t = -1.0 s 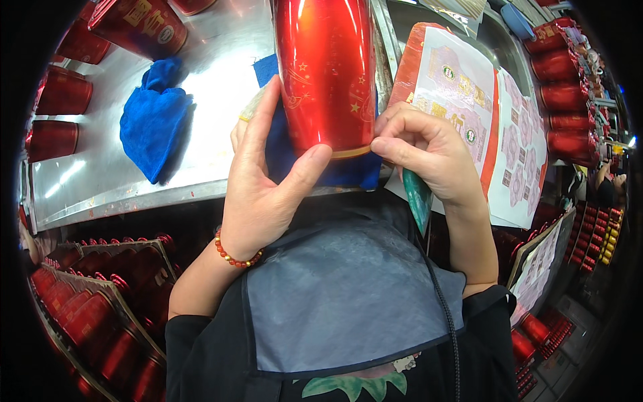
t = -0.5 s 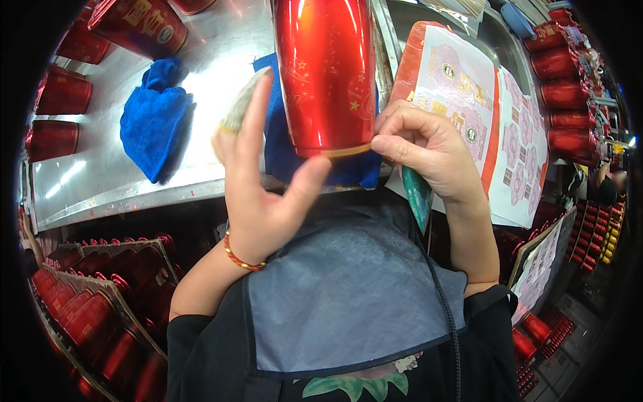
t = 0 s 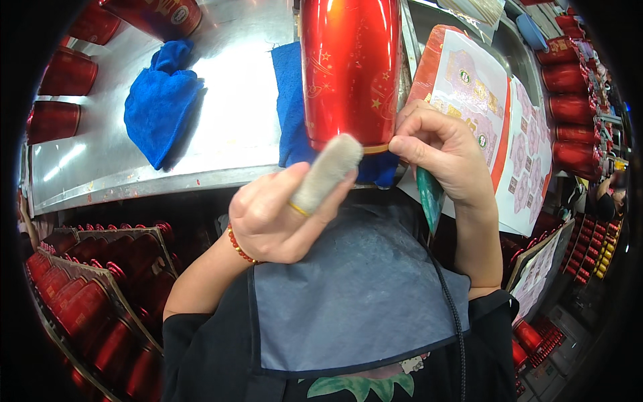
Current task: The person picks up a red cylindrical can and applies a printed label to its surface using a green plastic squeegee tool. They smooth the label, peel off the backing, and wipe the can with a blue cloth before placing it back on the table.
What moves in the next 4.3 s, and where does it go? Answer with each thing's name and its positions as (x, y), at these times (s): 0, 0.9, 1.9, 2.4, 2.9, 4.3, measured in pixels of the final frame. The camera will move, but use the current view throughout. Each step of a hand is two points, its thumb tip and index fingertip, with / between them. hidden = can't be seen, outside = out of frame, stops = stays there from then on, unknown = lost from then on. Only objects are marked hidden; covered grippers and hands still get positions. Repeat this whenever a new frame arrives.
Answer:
thin gold label strip: (374, 150) (356, 151) (370, 150) (359, 150) stops
left hand: (320, 187)/(340, 174) (347, 146)/(309, 52) (329, 186)/(351, 174) (346, 138)/(337, 58) (322, 171)/(310, 125) (322, 177)/(329, 140)

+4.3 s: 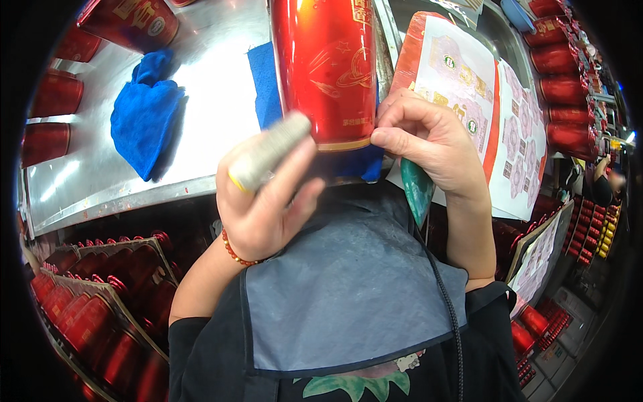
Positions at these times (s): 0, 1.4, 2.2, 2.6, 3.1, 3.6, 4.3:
red cylindrical can: (325, 64) (323, 63) (320, 62) (320, 61) (322, 60) (319, 52) (323, 46)
green plastic squeegee: (417, 188) (414, 189) (409, 191) (409, 191) (404, 196) (431, 74) (424, 49)
left hand: (307, 176)/(310, 138) (312, 153)/(275, 75) (322, 143)/(279, 70) (324, 143)/(277, 71) (325, 147)/(278, 70) (287, 179)/(287, 150) (295, 177)/(317, 162)
right hand: (371, 136)/(380, 140) (368, 137)/(365, 89) (362, 141)/(357, 84) (362, 141)/(357, 84) (346, 148)/(357, 84) (372, 29)/(361, 33) outside/(315, 2)

